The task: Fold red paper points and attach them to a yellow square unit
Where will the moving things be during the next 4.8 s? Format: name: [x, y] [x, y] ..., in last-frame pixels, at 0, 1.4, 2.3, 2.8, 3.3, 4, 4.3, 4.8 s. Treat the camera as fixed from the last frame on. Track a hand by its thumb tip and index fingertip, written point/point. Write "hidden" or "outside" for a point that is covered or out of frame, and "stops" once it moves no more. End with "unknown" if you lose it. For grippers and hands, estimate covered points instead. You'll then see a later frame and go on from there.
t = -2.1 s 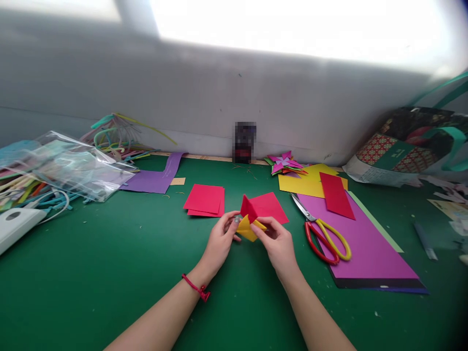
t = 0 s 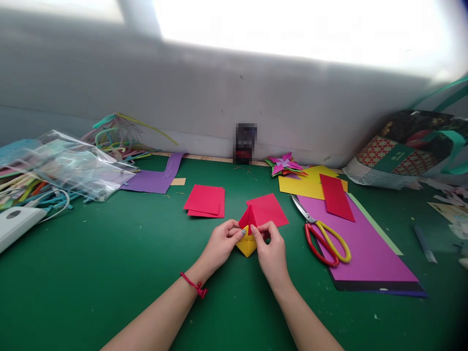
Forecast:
yellow origami unit with red point: [247, 234] [247, 249] [256, 219] [254, 220] [241, 206] [242, 228] [240, 230] [243, 235]
left hand: [247, 231]/[243, 232] [247, 228]/[245, 239] [202, 339]/[218, 292] unknown
right hand: [256, 227]/[258, 235] [255, 231]/[267, 245] [265, 226]/[264, 224] [263, 227]/[261, 225] [255, 203]/[253, 201] [251, 210]/[256, 220] stops

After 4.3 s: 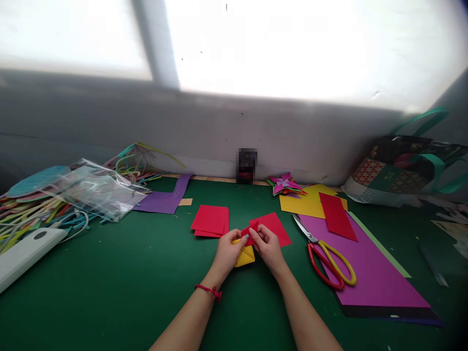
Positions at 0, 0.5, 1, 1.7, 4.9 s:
red square paper sheet: [271, 229] [271, 229] [271, 229] [271, 229] [214, 224]
right hand: [253, 230]/[259, 240] [254, 229]/[261, 239] [253, 230]/[261, 240] [254, 229]/[255, 242] [222, 211]/[221, 217]

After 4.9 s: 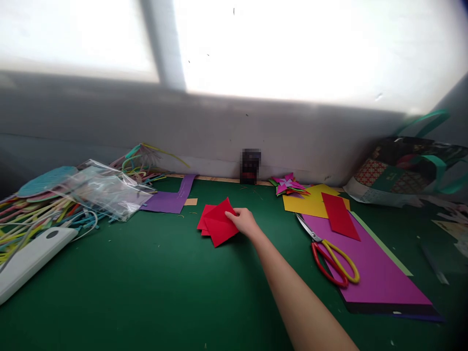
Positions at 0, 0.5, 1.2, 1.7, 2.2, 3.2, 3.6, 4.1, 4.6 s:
red square paper sheet: [222, 223] [256, 239] [265, 238] [257, 241] [252, 239] [254, 236] stops
right hand: [228, 211]/[227, 216] [268, 227]/[259, 226] [280, 233]/[272, 233] [268, 237]/[261, 230] [269, 238]/[257, 236] [265, 239]/[263, 252] [270, 237]/[269, 259] [271, 236]/[266, 262] [261, 241]/[258, 260]

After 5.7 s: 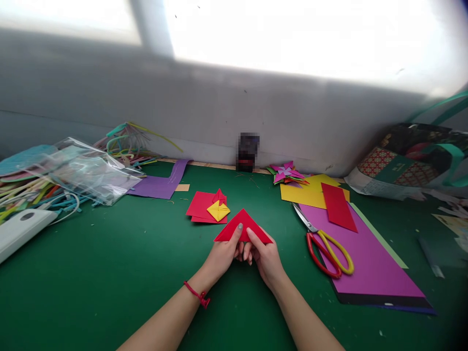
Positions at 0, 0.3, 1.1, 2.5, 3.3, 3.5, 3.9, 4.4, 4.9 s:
red square paper sheet: [244, 227] [245, 226] [245, 225] [248, 221] [254, 224] [255, 224] [254, 224] [251, 234] [251, 233]
left hand: [241, 226]/[239, 255] [229, 219]/[237, 249] [233, 221]/[239, 249] [235, 220]/[242, 242] [237, 226]/[257, 256] [239, 227]/[257, 255] [250, 235]/[257, 254] [253, 243]/[253, 257] [254, 249]/[254, 257]
right hand: [250, 231]/[247, 245] [252, 227]/[251, 234] [254, 228]/[250, 233] [270, 221]/[261, 232] [279, 220]/[270, 235] [280, 220]/[271, 236] [266, 222]/[268, 237] [264, 224]/[262, 233] [263, 225]/[258, 228]

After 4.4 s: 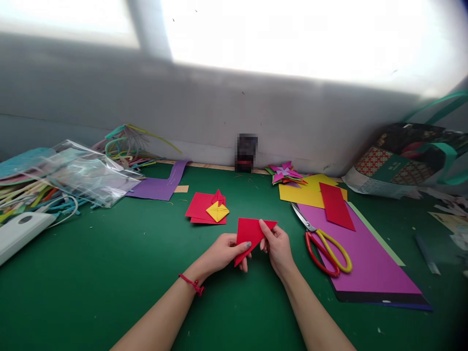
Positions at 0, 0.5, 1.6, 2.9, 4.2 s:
red square paper sheet: [250, 234] [250, 234] [250, 223] [249, 228] [258, 225]
left hand: [251, 243]/[252, 257] [252, 249]/[253, 257] [247, 233]/[249, 245] [246, 234]/[251, 232] [248, 233]/[251, 243]
right hand: [262, 224]/[260, 233] [261, 225]/[257, 228] [258, 226]/[258, 229] [251, 231]/[255, 244] [284, 221]/[270, 240]

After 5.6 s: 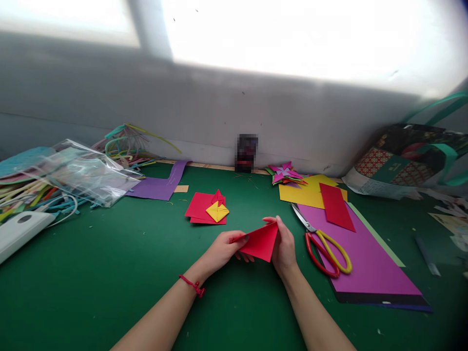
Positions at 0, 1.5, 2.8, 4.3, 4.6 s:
red square paper sheet: [260, 241] [248, 227] [255, 231] [246, 229] [245, 231]
left hand: [249, 235]/[253, 247] [239, 224]/[241, 222] [245, 243]/[245, 231] [246, 236]/[248, 260] [247, 238]/[250, 260]
right hand: [280, 219]/[268, 220] [274, 221]/[270, 219] [268, 226]/[263, 226] [251, 236]/[252, 253] [255, 233]/[250, 258]

